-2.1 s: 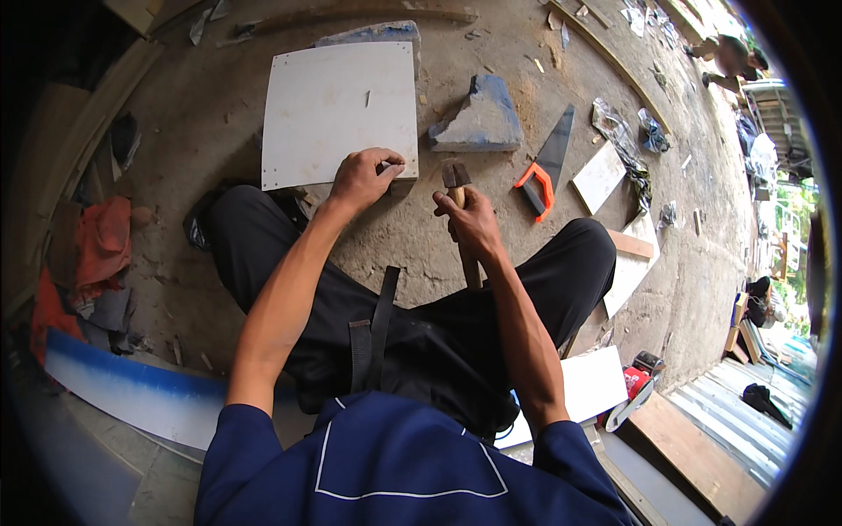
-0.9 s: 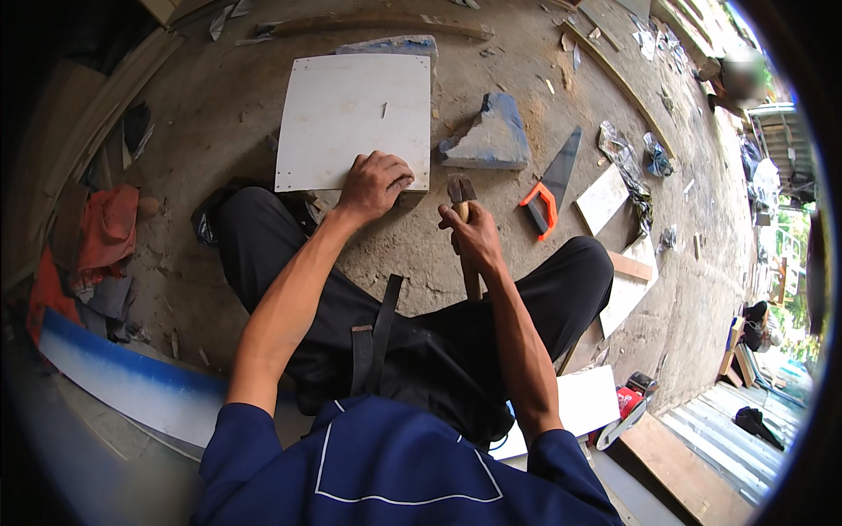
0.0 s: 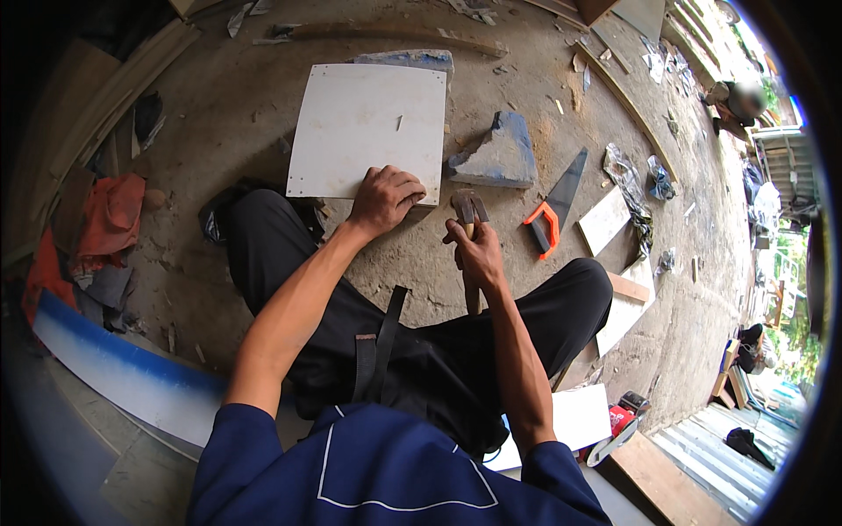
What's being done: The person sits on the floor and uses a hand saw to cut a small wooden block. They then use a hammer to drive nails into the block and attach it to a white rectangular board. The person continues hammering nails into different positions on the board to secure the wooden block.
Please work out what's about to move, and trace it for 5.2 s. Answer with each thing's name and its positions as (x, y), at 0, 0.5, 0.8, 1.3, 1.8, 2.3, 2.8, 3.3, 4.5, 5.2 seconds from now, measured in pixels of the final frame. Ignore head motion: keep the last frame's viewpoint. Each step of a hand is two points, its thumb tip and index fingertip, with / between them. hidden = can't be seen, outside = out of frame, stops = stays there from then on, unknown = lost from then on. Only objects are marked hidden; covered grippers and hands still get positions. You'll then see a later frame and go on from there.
claw hammer with wooden handle: (468, 231) (466, 222) (460, 220) (463, 216) (454, 216) (460, 215) (458, 222) (451, 223) (449, 234) (458, 225)
left hand: (419, 197)/(421, 192) (421, 199)/(421, 193) (421, 200)/(420, 193) (421, 200)/(422, 194) (423, 201)/(423, 194) (423, 201)/(423, 195) (422, 207)/(421, 194) (414, 210)/(420, 184) (384, 196)/(403, 174) (389, 195)/(403, 170)
right hand: (449, 223)/(453, 237) (446, 218)/(446, 219) (436, 215)/(443, 200) (442, 215)/(446, 201) (441, 216)/(445, 201) (440, 215)/(444, 199) (442, 222)/(446, 210) (437, 227)/(440, 208) (440, 224)/(439, 238) (440, 219)/(449, 215)

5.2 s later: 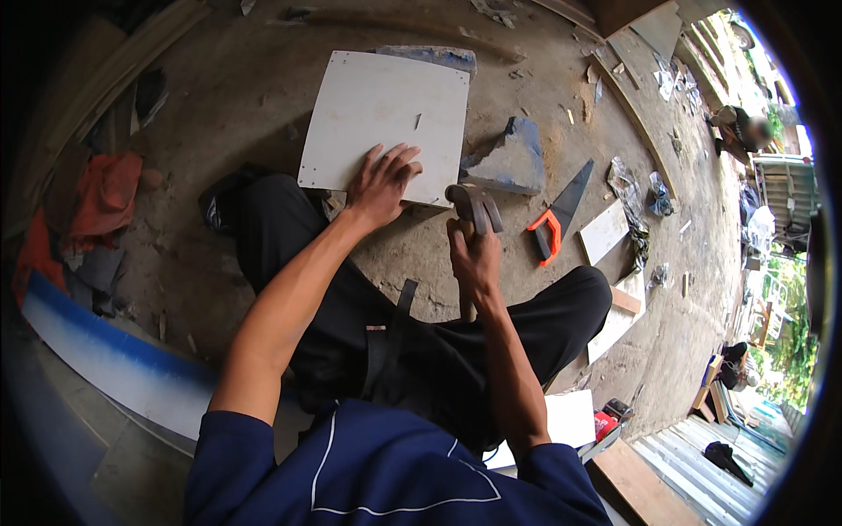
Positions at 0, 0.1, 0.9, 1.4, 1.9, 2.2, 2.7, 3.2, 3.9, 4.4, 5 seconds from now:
small metal nail: (417, 121) (417, 121) (417, 121) (417, 121) (417, 121) (417, 121) (417, 121) (417, 121) (383, 112) (421, 165) (425, 180)
right hand: (454, 223)/(462, 218) (449, 222)/(462, 203) (450, 225)/(454, 196) (451, 230)/(457, 201) (446, 230)/(451, 205) (450, 230)/(456, 203) (449, 222)/(455, 193) (464, 218)/(474, 205) (459, 223)/(465, 216) stops

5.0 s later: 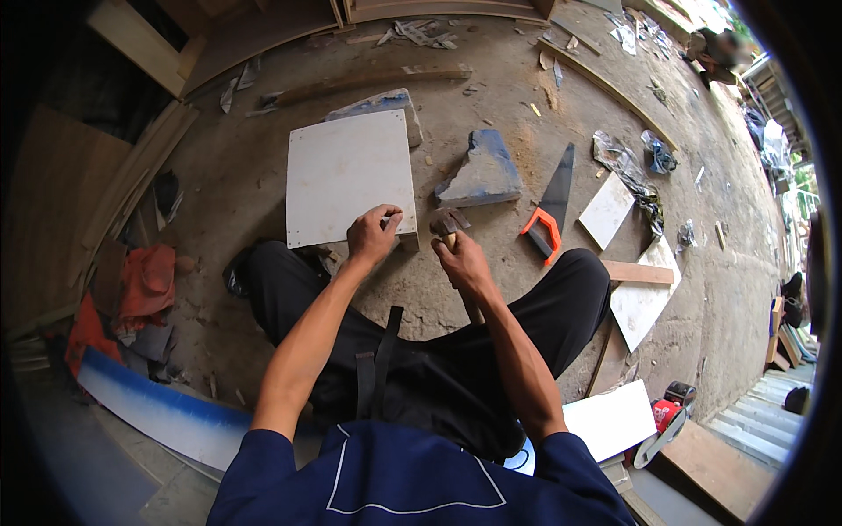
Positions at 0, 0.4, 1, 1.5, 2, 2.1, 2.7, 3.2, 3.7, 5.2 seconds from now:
claw hammer with wooden handle: (454, 247) (454, 248) (454, 248) (455, 247) (454, 243) (453, 241) (453, 243) (447, 232) (433, 229) (433, 228)
left hand: (400, 215)/(396, 212) (400, 214)/(397, 213) (401, 216)/(399, 213) (399, 215)/(398, 213) (400, 216)/(399, 215) (400, 216)/(399, 214) (403, 217)/(401, 215) (405, 217)/(403, 215) (404, 220)/(400, 217) (381, 206)/(380, 198)
right hand: (437, 242)/(445, 242) (435, 242)/(444, 244) (436, 241)/(446, 245) (436, 242)/(445, 243) (433, 238)/(445, 249) (433, 236)/(443, 245) (432, 237)/(447, 254) (426, 234)/(432, 227) (419, 233)/(424, 224) (419, 231)/(424, 220)

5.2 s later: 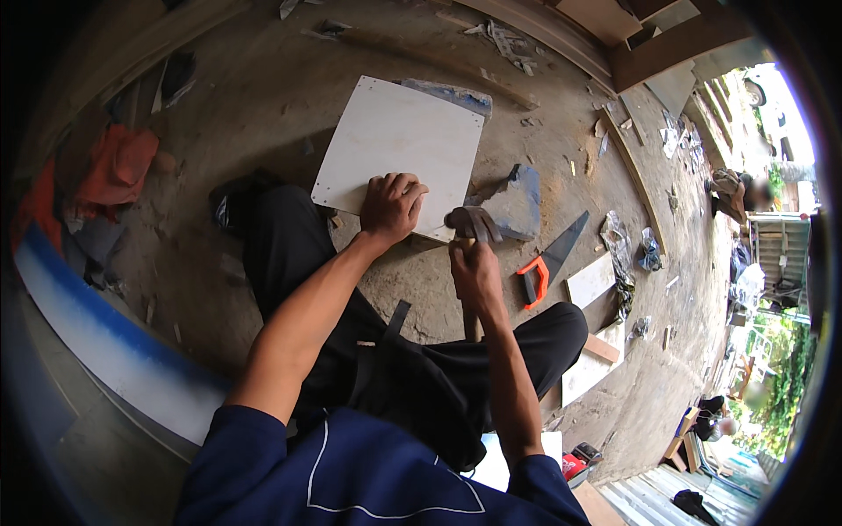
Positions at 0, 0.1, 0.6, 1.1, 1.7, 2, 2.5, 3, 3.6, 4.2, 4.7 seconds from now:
claw hammer with wooden handle: (470, 247) (470, 244) (473, 244) (480, 249) (466, 247) (462, 255) (466, 251) (461, 265) (457, 267) (458, 270) (485, 263)
right hand: (457, 245)/(462, 235) (457, 245)/(462, 238) (458, 242)/(465, 222) (460, 242)/(467, 221) (455, 247)/(460, 233) (449, 251)/(456, 228) (453, 248)/(457, 245) (451, 257)/(460, 242) (443, 259)/(455, 244) (445, 260)/(456, 245) (475, 257)/(489, 258)

